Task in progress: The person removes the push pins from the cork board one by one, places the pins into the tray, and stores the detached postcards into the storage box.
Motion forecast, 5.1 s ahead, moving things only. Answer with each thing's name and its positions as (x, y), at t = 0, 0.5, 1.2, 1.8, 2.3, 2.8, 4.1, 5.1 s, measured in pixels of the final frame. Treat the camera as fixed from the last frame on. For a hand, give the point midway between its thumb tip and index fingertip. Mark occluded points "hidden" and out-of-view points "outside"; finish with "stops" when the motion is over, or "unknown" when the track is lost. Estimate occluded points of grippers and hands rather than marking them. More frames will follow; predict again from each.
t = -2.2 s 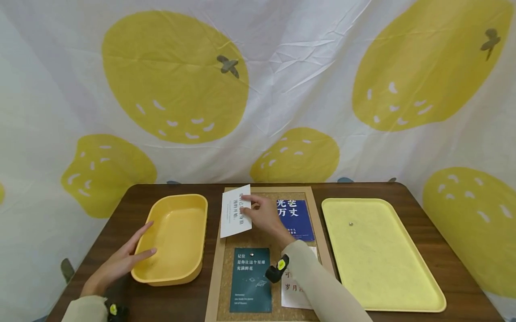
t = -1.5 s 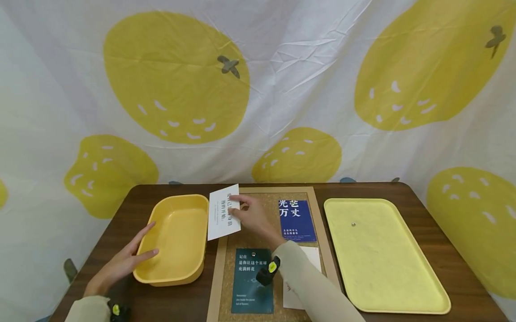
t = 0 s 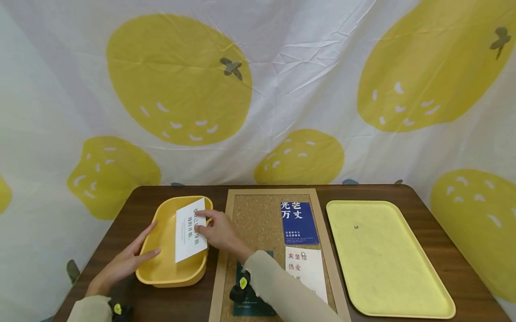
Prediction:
white postcard with dark text: (190, 230) (185, 234) (183, 237) (184, 236) (184, 236) (185, 238) (182, 243) (183, 249)
right hand: (201, 217) (196, 220) (193, 223) stops

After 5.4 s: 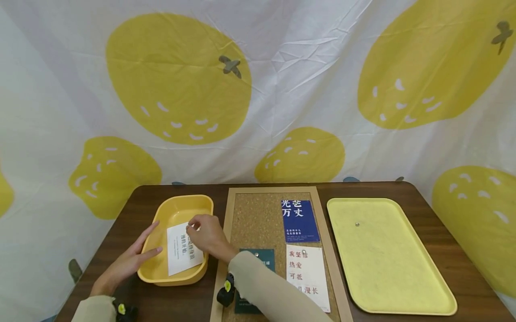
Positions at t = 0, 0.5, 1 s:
right hand: (194, 223) (204, 216) unknown

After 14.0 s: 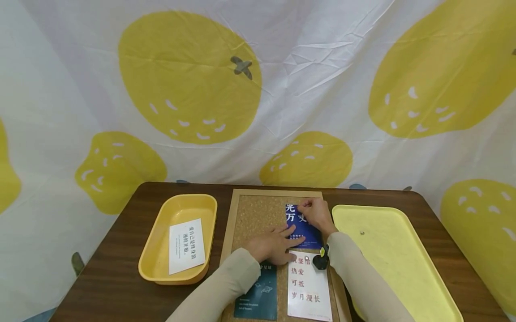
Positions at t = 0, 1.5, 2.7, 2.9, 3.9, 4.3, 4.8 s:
small push pin: hidden (300, 207) (304, 208) (305, 208) (325, 211) (335, 212) (348, 211)
right hand: (300, 206) (301, 205) (305, 205) (307, 206) (325, 209) (334, 210) (346, 208)

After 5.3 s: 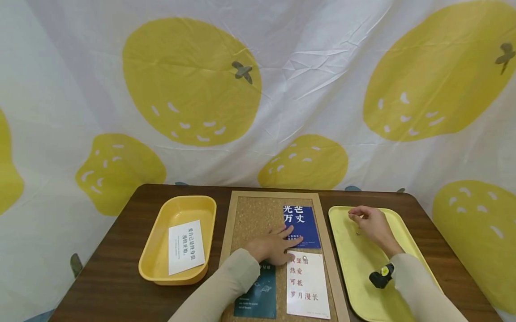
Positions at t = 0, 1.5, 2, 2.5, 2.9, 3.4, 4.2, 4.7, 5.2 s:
right hand: (347, 211) (349, 220) (349, 220) (349, 221) (348, 220) (350, 218) (328, 208) (313, 209) (308, 206)

